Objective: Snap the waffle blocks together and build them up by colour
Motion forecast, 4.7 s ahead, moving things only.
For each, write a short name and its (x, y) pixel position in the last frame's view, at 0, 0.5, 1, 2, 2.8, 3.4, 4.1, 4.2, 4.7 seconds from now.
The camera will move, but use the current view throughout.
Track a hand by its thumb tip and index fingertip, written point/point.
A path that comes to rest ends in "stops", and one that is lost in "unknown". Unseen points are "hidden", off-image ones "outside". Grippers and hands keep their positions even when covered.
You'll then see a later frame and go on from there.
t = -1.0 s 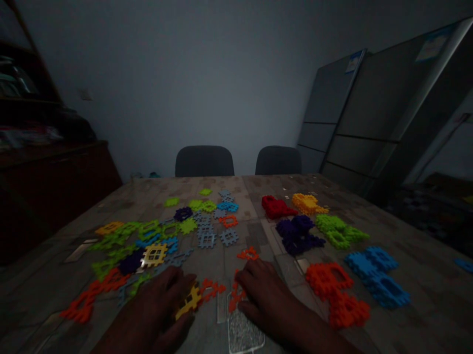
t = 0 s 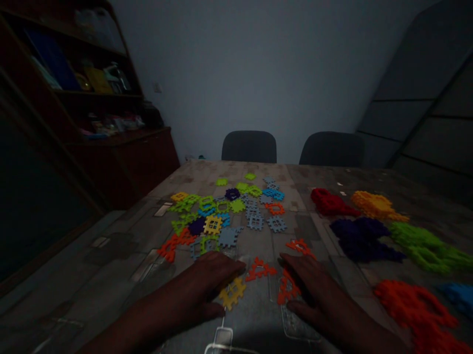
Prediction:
yellow square waffle block with window: (213, 225) (213, 225) (214, 227) (227, 288) (234, 290) (233, 291) stops
left hand: (221, 311)/(243, 269) (227, 317)/(251, 276) (208, 236)/(218, 216) (216, 308)/(236, 261) (219, 310)/(246, 265) (222, 309)/(245, 261) (219, 313)/(244, 264) (219, 313)/(245, 265) (221, 308)/(244, 265)
right hand: (292, 303)/(280, 259) (295, 302)/(281, 266) (291, 299)/(279, 266) (291, 299)/(277, 269) (298, 301)/(284, 261) (297, 302)/(282, 262) (289, 305)/(283, 302) (289, 307)/(285, 304) (291, 313)/(285, 284)

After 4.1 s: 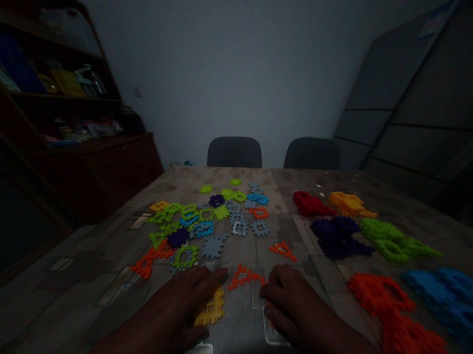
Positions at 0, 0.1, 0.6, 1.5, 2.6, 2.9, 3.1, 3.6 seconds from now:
orange triangle waffle block: (271, 295) (272, 295) (274, 294) (270, 295) (268, 293) (267, 287) stops
right hand: (272, 311)/(266, 308) (272, 312)/(269, 310) (275, 318)/(268, 289) (284, 308)/(263, 266) (278, 302)/(263, 264) (277, 294)/(263, 259) (275, 295)/(265, 258) (275, 300)/(263, 264)

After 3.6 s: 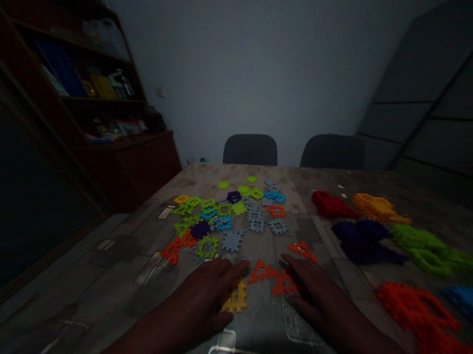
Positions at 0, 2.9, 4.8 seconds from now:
yellow waffle block: (183, 200) (190, 225) (249, 298)
left hand: (221, 315)/(250, 265) (190, 233)/(195, 206) (228, 300)/(239, 262)

